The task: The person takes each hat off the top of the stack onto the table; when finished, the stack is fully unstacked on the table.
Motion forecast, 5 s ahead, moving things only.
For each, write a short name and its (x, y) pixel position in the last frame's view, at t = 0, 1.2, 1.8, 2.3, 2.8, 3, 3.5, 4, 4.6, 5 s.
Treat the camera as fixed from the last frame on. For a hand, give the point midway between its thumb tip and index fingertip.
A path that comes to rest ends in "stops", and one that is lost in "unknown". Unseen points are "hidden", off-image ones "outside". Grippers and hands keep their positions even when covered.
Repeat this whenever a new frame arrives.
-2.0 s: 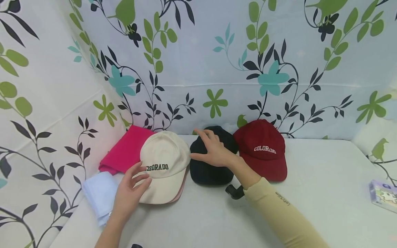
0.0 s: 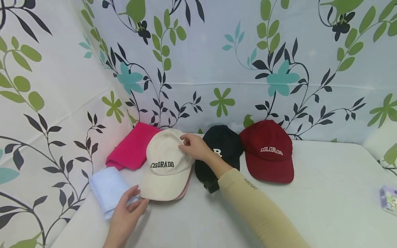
cream Colorado cap: (167, 163) (166, 157) (172, 151) (183, 150) (191, 149) (194, 148) (203, 146) (214, 145) (230, 140) (240, 138)
left hand: (140, 192) (134, 186) (140, 182) (151, 177) (161, 175) (164, 174) (172, 172) (184, 169) (200, 163) (209, 161)
right hand: (177, 142) (177, 133) (184, 129) (197, 128) (206, 127) (209, 127) (219, 125) (230, 124) (247, 121) (258, 118)

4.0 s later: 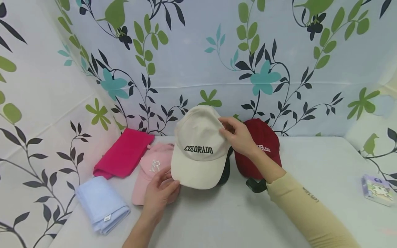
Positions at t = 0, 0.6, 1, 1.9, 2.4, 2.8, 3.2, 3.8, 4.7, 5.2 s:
cream Colorado cap: (200, 147) (216, 141) (226, 139) (251, 134) (264, 135) (272, 136) (279, 136) (290, 138) (302, 139) (307, 142)
left hand: (173, 173) (188, 166) (197, 164) (222, 158) (236, 158) (245, 160) (253, 160) (267, 162) (284, 165) (289, 165)
right hand: (216, 125) (233, 121) (243, 118) (270, 114) (283, 115) (291, 115) (299, 115) (310, 117) (322, 117) (328, 122)

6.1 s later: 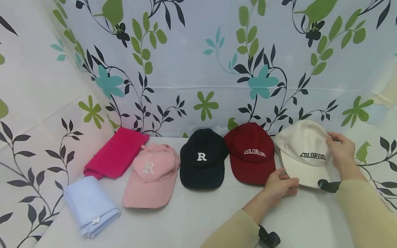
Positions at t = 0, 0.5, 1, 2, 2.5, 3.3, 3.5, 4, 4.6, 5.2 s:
left hand: (288, 174) (287, 178) (287, 178) (279, 169) (269, 169) (240, 166) (234, 166) (223, 169) (210, 172) (197, 177)
right hand: (323, 136) (320, 137) (319, 136) (315, 137) (303, 152) (295, 168) (295, 170) (296, 170) (296, 169) (291, 160)

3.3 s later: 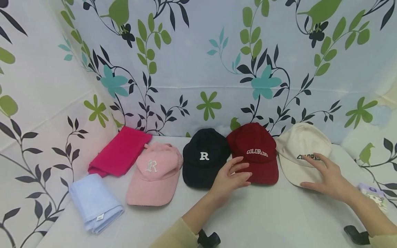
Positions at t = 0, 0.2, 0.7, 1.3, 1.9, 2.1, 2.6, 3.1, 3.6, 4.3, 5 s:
left hand: (242, 165) (237, 166) (226, 169) (213, 171) (200, 176) (196, 177) (181, 181) (169, 186) (156, 191) (142, 198) (131, 205)
right hand: (298, 168) (298, 170) (299, 170) (299, 169) (294, 160) (291, 159) (284, 155) (267, 151) (246, 147) (215, 143) (188, 145)

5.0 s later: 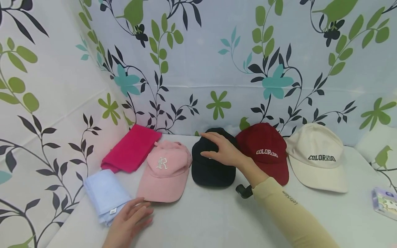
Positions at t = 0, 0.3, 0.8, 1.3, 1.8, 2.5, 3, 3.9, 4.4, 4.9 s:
pink cap with letter R: (165, 170) (165, 170) (165, 170) (164, 170) (163, 168) (166, 165) (166, 157) (169, 152) stops
left hand: (142, 201) (139, 202) (137, 199) (136, 198) (135, 196) (137, 190) (141, 181) (148, 175) stops
right hand: (198, 144) (190, 142) (181, 146) (180, 148) (179, 146) (180, 142) (180, 134) (182, 130) (181, 132) (181, 134)

